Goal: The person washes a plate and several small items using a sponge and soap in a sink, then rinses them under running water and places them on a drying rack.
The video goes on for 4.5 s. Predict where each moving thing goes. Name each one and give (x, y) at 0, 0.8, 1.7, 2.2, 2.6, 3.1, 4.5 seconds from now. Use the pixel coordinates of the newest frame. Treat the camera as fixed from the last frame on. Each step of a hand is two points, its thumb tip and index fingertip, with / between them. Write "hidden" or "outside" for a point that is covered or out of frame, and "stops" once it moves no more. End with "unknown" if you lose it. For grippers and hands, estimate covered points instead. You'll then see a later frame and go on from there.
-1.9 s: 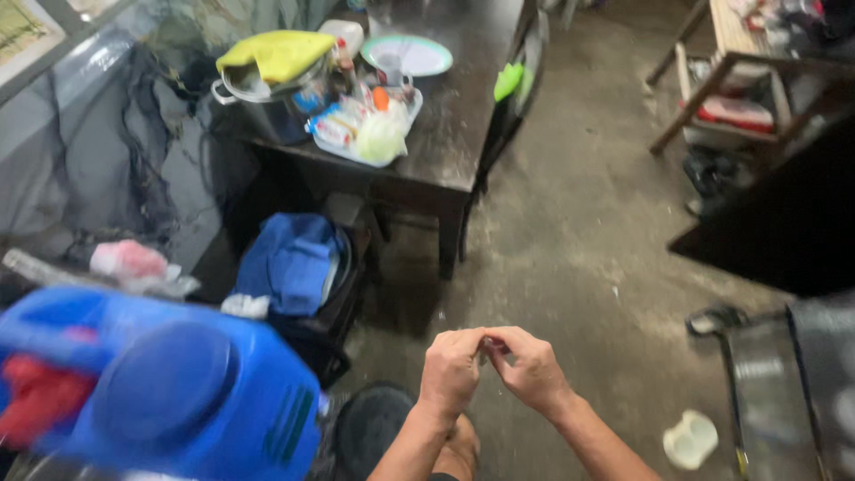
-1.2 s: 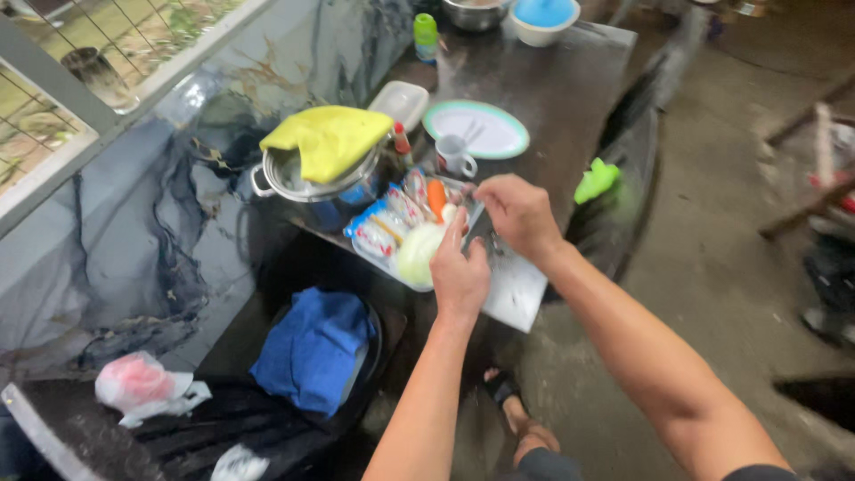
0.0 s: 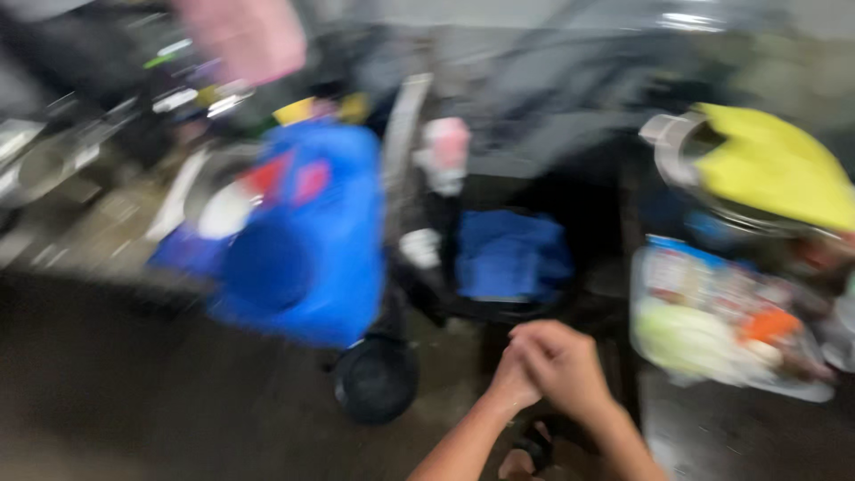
metal spoon: hidden hidden (264, 196) (246, 205) (227, 191) (220, 175) (220, 179)
chrome faucet handle: hidden hidden (256, 127) (255, 129) (254, 131) (229, 114) hidden
left hand: (558, 362)/(551, 352) (158, 300)/(170, 300) (253, 201)/(254, 201) (236, 211)/(235, 215) (209, 202)/(213, 211) (201, 190)/(206, 199) (206, 181)/(211, 187)
right hand: (524, 345)/(521, 335) (178, 296)/(185, 296) (243, 185)/(260, 178) (232, 167)/(244, 166) (230, 114)/(240, 131) (205, 101)/(215, 97) (238, 158)/(236, 171)

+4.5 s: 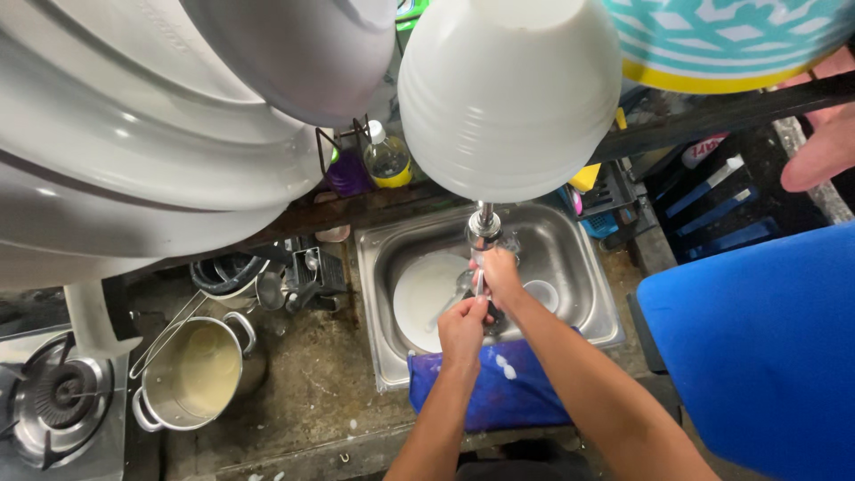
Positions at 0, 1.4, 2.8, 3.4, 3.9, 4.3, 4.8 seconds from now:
metal spoon: (480, 283) (490, 267) (482, 247) (448, 266) (582, 397) outside outside
left hand: (482, 299)/(491, 304) (486, 244)/(491, 237) (482, 240)/(481, 241) (416, 267)/(418, 260) (576, 400)/(581, 391) outside outside
right hand: (479, 243)/(475, 259) (484, 247)/(474, 253) (483, 266)/(487, 243) (471, 283)/(471, 278) (566, 388)/(571, 376) outside outside

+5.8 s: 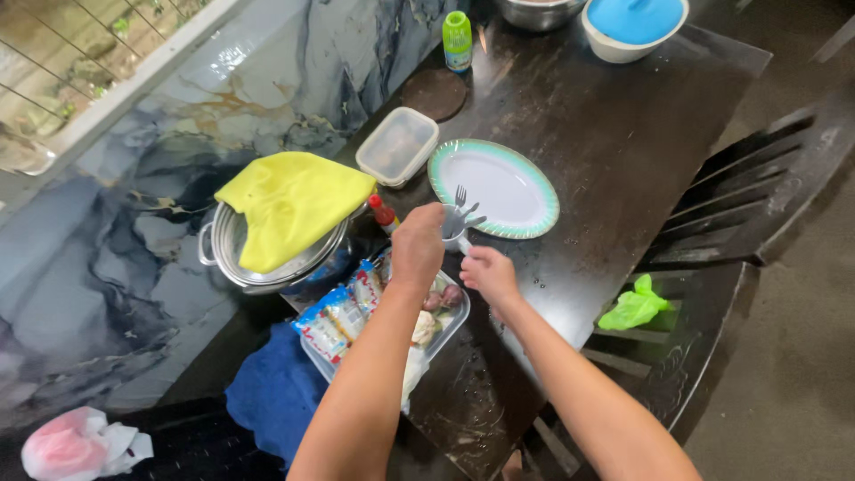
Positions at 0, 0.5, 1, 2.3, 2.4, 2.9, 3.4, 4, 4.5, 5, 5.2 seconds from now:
metal spoon: (452, 222) (468, 195) stops
left hand: (431, 216)/(436, 206) (442, 263)/(438, 250) outside outside outside outside outside outside outside outside outside
right hand: (468, 263)/(471, 250) (458, 278)/(463, 250) outside outside outside outside outside outside outside outside outside

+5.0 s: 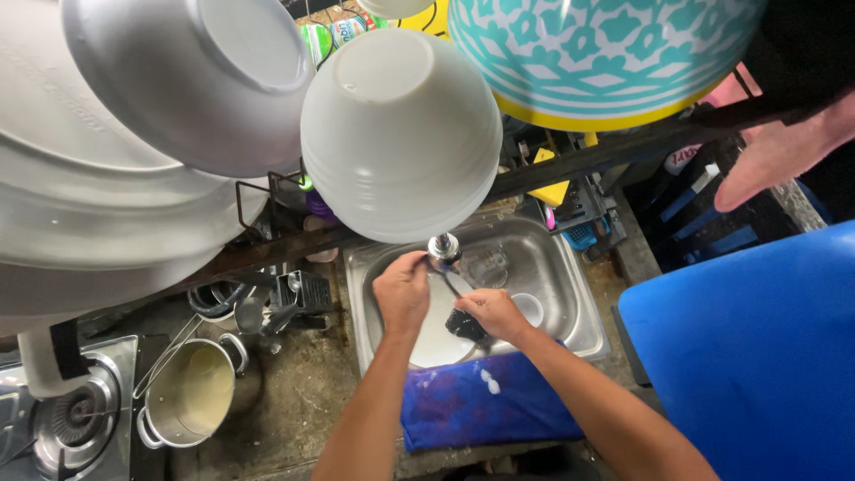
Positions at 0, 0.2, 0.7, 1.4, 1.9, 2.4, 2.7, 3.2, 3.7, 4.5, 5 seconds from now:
metal spoon: (448, 282) (419, 278) (423, 335) outside outside outside outside outside hidden hidden hidden
left hand: (421, 260)/(422, 253) (396, 272)/(395, 266) (399, 329)/(396, 326) outside outside outside outside outside outside outside (437, 337)/(430, 332)
right hand: (461, 301)/(460, 303) (478, 307)/(477, 305) (443, 352)/(445, 346) outside outside outside outside outside outside outside (549, 376)/(545, 356)

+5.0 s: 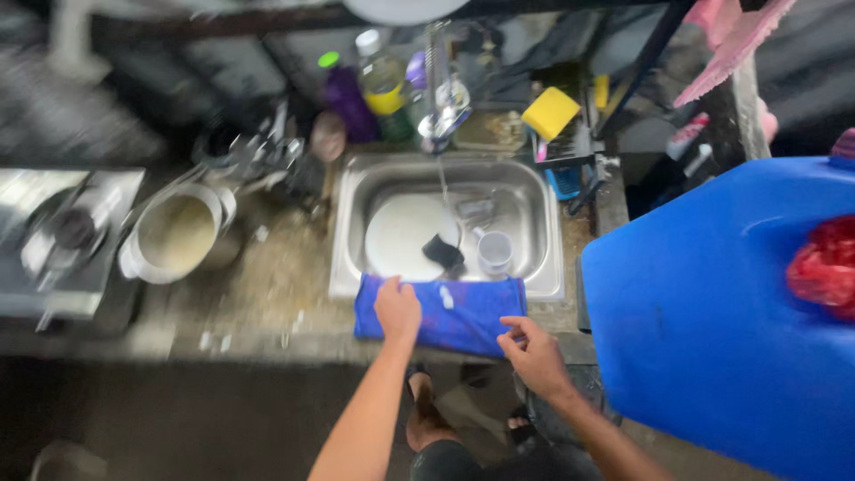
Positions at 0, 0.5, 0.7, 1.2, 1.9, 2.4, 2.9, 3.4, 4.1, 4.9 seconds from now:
round white plate: (410, 238) (408, 235) (412, 232) (403, 208) (443, 213) (416, 212) (437, 205) (428, 198) (411, 213) (411, 214)
left hand: (406, 283)/(402, 277) (384, 257)/(378, 261) (381, 248)/(371, 252) (356, 223)/(360, 224) (414, 180)/(406, 189) (360, 235)/(384, 210) (388, 224)/(389, 210) (401, 224)/(406, 211) (394, 259)/(400, 236) (371, 224)/(372, 225)
right hand: (501, 338)/(503, 320) (432, 189)/(429, 184) (427, 171)/(426, 162) (462, 198)/(442, 205) (505, 208)/(486, 212) (468, 190)/(451, 193) (500, 170)/(488, 178) (401, 172)/(402, 148) (455, 197)/(448, 192) (472, 195)/(462, 211)

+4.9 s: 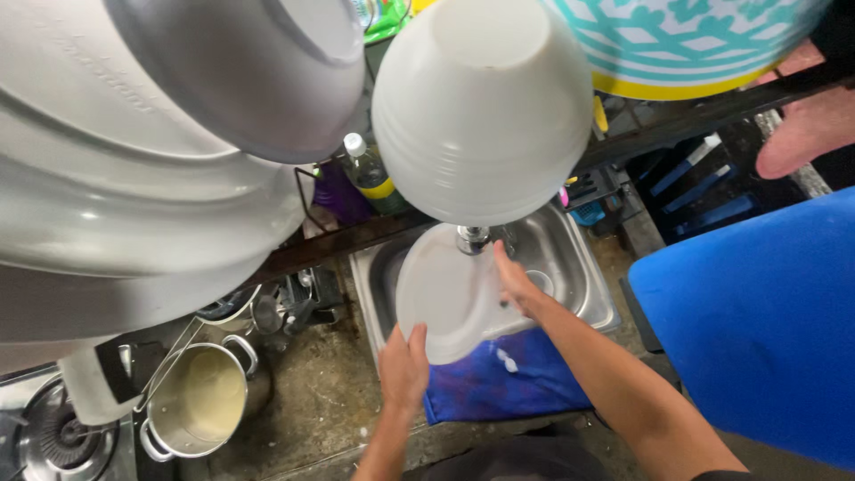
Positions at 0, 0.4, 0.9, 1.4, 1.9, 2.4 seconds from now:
round white plate: (449, 293) (465, 282) (411, 294) (398, 314) (533, 441) outside
left hand: (424, 329)/(420, 324) (418, 323)/(407, 294) (408, 337)/(408, 329) (391, 350)/(388, 346) outside/(508, 476) outside
right hand: (496, 247)/(487, 261) (512, 239)/(493, 239) (485, 197)/(486, 185) (488, 213)/(478, 218) (564, 375)/(534, 393) outside

